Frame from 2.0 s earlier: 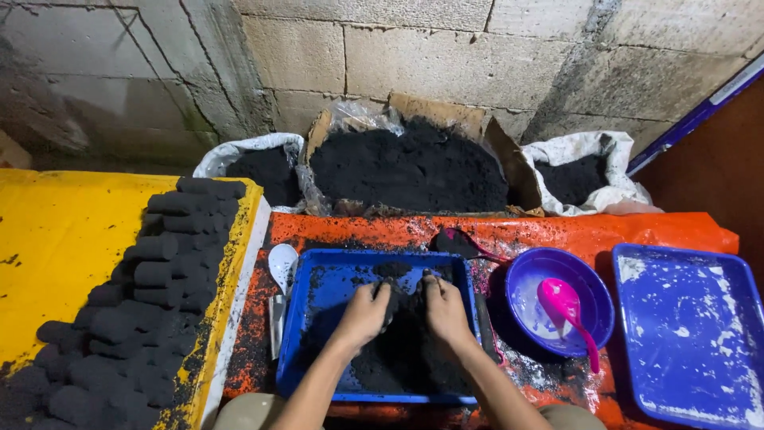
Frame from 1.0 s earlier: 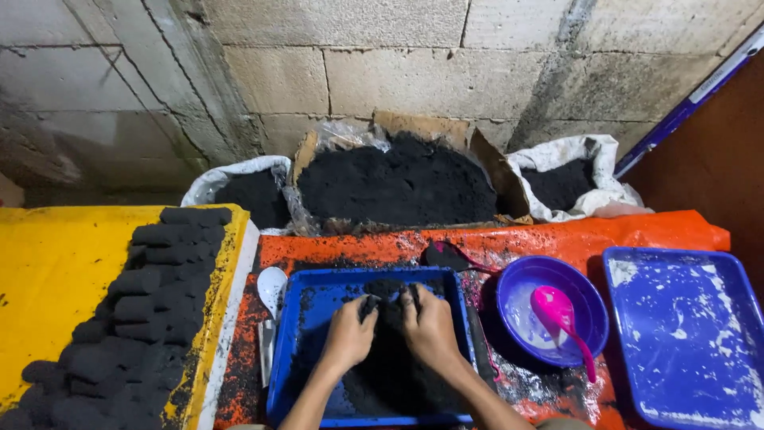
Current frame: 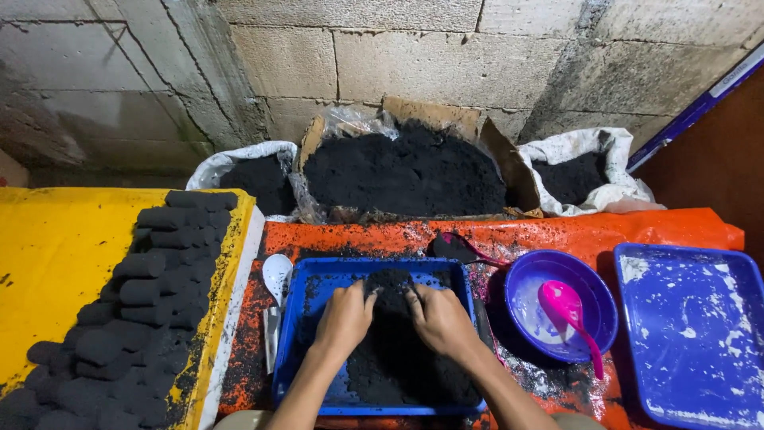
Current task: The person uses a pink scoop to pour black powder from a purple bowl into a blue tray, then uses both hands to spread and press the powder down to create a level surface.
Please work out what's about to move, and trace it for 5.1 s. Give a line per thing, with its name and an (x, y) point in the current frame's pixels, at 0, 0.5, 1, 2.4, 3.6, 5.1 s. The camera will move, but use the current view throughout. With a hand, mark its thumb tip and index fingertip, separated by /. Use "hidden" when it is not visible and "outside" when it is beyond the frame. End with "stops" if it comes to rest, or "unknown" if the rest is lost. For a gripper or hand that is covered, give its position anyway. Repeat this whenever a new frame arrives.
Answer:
damp black powder mixture: (400, 344) (400, 342) (396, 346) (400, 351) (418, 346) (401, 348)
left hand: (375, 296)/(366, 300) (371, 303)/(370, 313) (369, 288)/(372, 308) (374, 293)/(368, 306) (431, 341)/(385, 289) (369, 314)/(371, 276)
right hand: (408, 293)/(422, 315) (414, 305)/(418, 314) (408, 291)/(427, 315) (441, 309)/(419, 283) (443, 318)/(442, 300) (425, 322)/(426, 289)

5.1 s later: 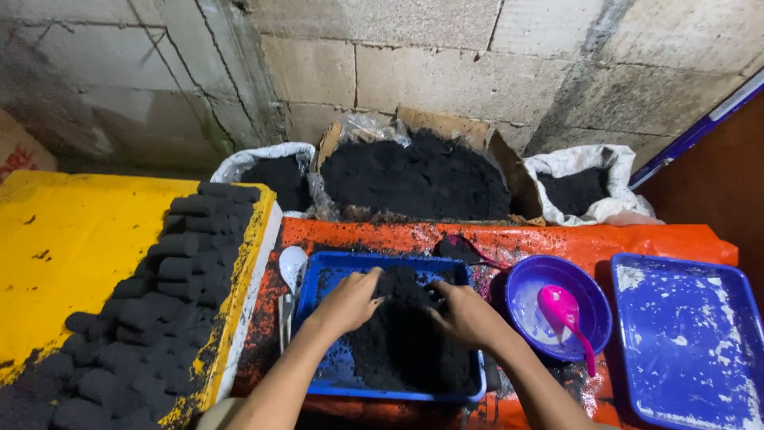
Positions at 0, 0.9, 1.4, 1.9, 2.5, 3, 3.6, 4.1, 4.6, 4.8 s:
damp black powder mixture: (406, 336) (404, 335) (404, 334) (395, 332) (390, 332) (391, 330) (402, 338) (414, 330) stops
left hand: (378, 303)/(380, 269) (348, 314)/(371, 291) (387, 293)/(373, 302) (350, 299)/(368, 297) (355, 303)/(348, 306) (354, 300)/(348, 300) (388, 334)/(390, 295) (418, 348)/(394, 287) (380, 315)/(401, 296) (390, 307)/(394, 296)
right hand: (428, 312)/(430, 283) (427, 305)/(431, 285) (430, 312)/(425, 311) (391, 343)/(411, 288) (400, 328)/(386, 313) (405, 335)/(387, 320) (417, 285)/(413, 277) (423, 259)/(420, 270) (417, 266)/(416, 278) (420, 261)/(425, 278)

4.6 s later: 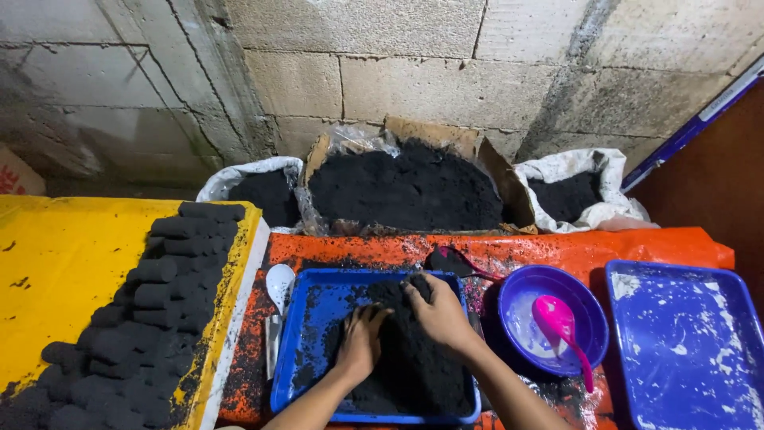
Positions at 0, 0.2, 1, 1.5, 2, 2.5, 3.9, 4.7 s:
damp black powder mixture: (412, 352) (408, 349) (397, 349) stops
left hand: (371, 333)/(392, 312) (381, 324)/(385, 313) (376, 286)/(371, 275) (373, 310)/(377, 292) (377, 290)/(372, 302) (374, 280)/(367, 265) (363, 294)/(361, 280) (362, 310)/(371, 288)
right hand: (405, 284)/(404, 296) (407, 279)/(413, 297) (406, 289)/(400, 279) (404, 290)/(403, 297) (402, 293)/(404, 280) (405, 301)/(409, 309) (405, 310)/(393, 292) (418, 319)/(408, 295)

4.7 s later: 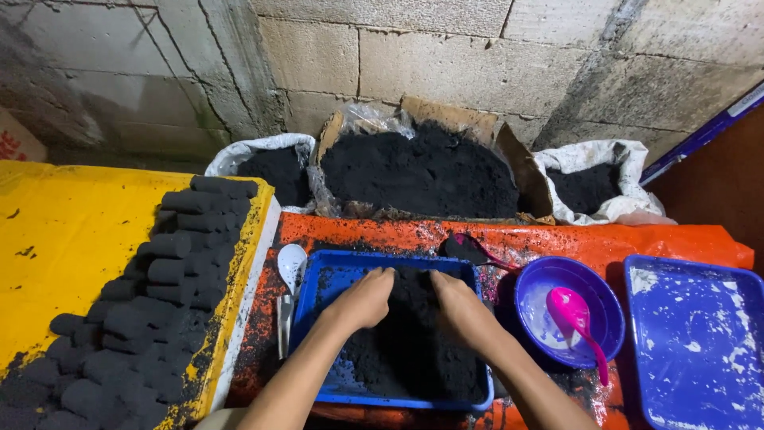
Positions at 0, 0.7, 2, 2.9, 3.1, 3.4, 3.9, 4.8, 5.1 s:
left hand: (381, 294)/(389, 272) (367, 303)/(369, 288) (387, 344)/(379, 298) (406, 305)/(399, 285) (390, 267)/(401, 281) (384, 253)/(397, 279) (385, 268)/(395, 277) (403, 270)/(426, 283) (406, 264)/(415, 280)
right hand: (437, 306)/(426, 281) (402, 320)/(416, 282) (460, 330)/(454, 305) (431, 306)/(430, 302) (428, 289)/(425, 284) (424, 291)/(418, 285) (401, 316)/(403, 278) (407, 321)/(411, 269) (406, 325)/(412, 277)

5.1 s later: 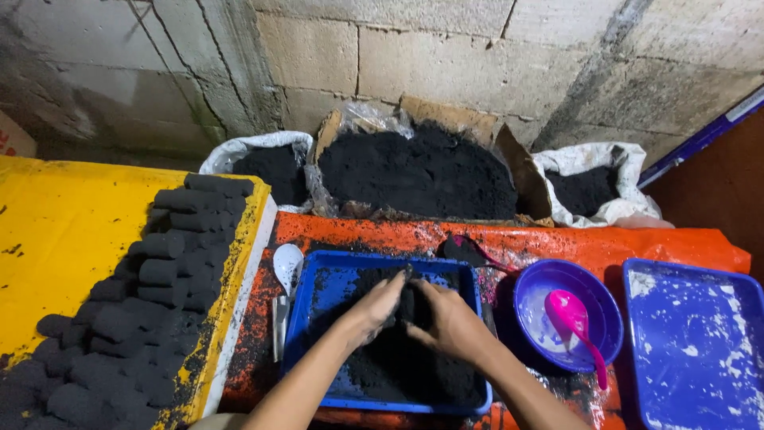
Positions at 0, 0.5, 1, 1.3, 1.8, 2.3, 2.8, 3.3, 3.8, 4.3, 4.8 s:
left hand: (406, 269)/(414, 284) (404, 273)/(415, 294) (397, 279)/(399, 285) (381, 267)/(392, 283) (381, 289)/(382, 273) (398, 284)/(381, 292) (376, 297)/(380, 275) (400, 294)/(386, 294) (390, 293)/(394, 279) (373, 292)/(366, 273) (365, 335)/(350, 298)
right hand: (406, 331)/(411, 281) (414, 315)/(413, 298) (437, 279)/(428, 303) (438, 272)/(431, 307) (435, 293)/(427, 285) (422, 291)/(435, 307) (438, 323)/(435, 299) (430, 300)/(435, 301) (428, 358)/(440, 295) (395, 351)/(392, 322) (390, 318)/(402, 287)

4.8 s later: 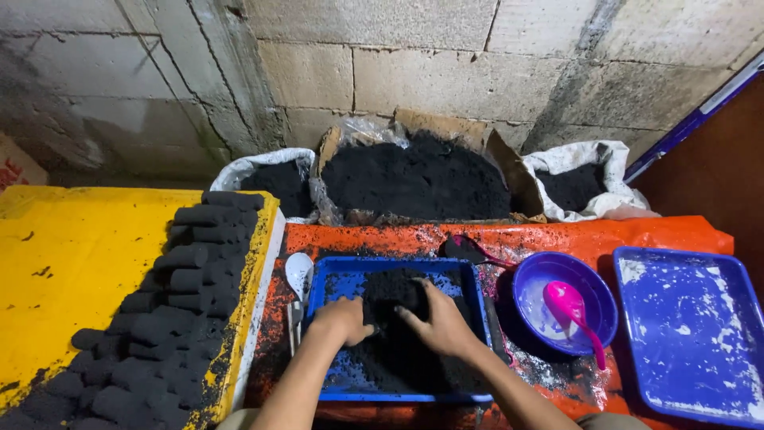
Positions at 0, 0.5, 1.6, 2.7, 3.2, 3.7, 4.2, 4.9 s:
damp black powder mixture: (406, 334) (420, 337) (427, 340) (420, 329) (412, 326) (409, 330) (409, 333) (423, 327)
left hand: (374, 328)/(358, 296) (416, 340)/(415, 303) (408, 292)/(414, 280) (416, 300)/(415, 294) (406, 308)/(403, 314) (366, 298)/(356, 298) (366, 301)/(354, 303) (405, 274)/(415, 291)
right hand: (397, 309)/(406, 281) (453, 323)/(459, 321) (453, 311)/(456, 317) (438, 324)/(436, 285) (413, 355)/(433, 275) (380, 347)/(383, 328) (418, 290)/(418, 279) (431, 285)/(417, 280)

